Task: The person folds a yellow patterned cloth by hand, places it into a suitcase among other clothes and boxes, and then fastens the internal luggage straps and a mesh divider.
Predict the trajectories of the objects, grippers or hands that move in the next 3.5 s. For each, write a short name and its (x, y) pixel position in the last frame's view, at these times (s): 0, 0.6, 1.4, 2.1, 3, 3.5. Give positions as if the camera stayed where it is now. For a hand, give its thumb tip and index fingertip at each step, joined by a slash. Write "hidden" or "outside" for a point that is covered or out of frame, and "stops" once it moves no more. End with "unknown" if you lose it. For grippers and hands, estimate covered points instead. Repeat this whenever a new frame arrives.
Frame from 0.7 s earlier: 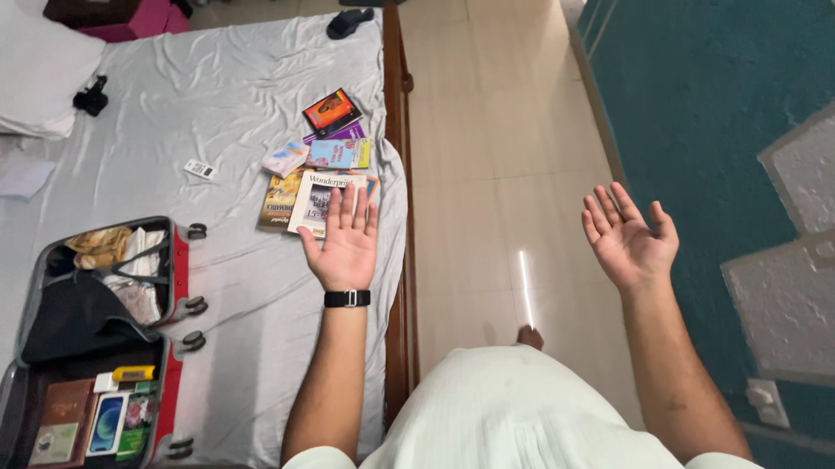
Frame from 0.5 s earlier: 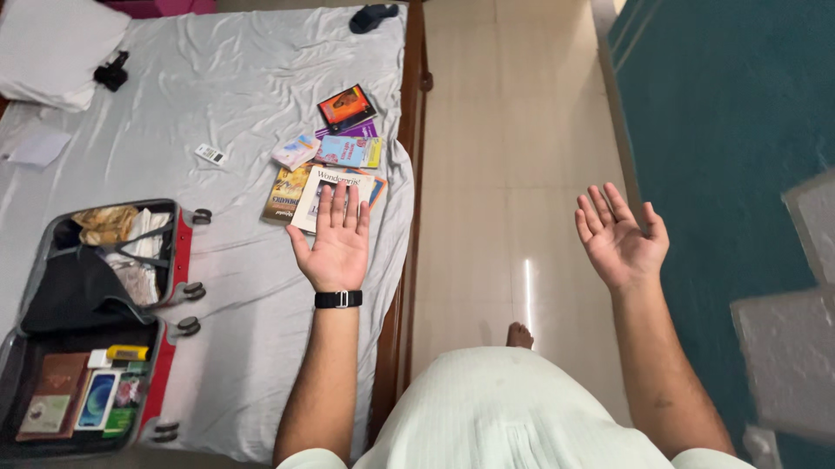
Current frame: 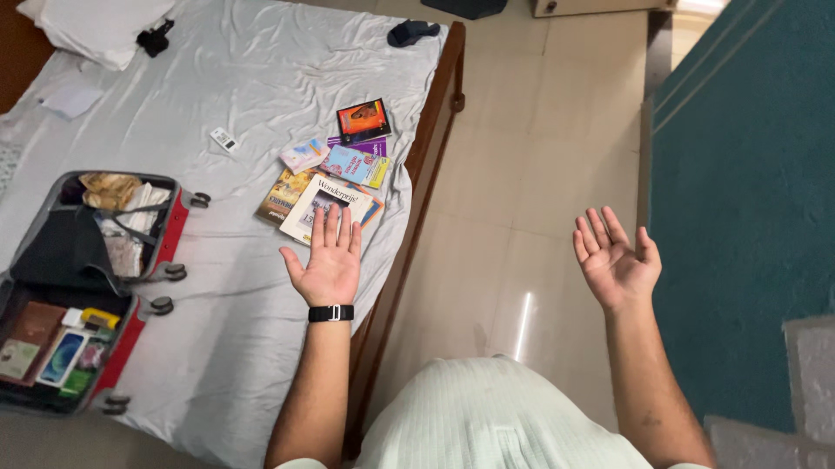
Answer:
left hand: (277, 247)/(322, 207) (302, 234)/(340, 194) (246, 170)/(282, 136) (212, 188)/(235, 157) (296, 103)/(311, 96) (324, 78)/(338, 84)
right hand: (643, 227)/(605, 208) (650, 168)/(611, 157) (556, 109)/(525, 109) (481, 59)/(455, 53) (451, 39)/(439, 42) (419, 59)/(422, 56)

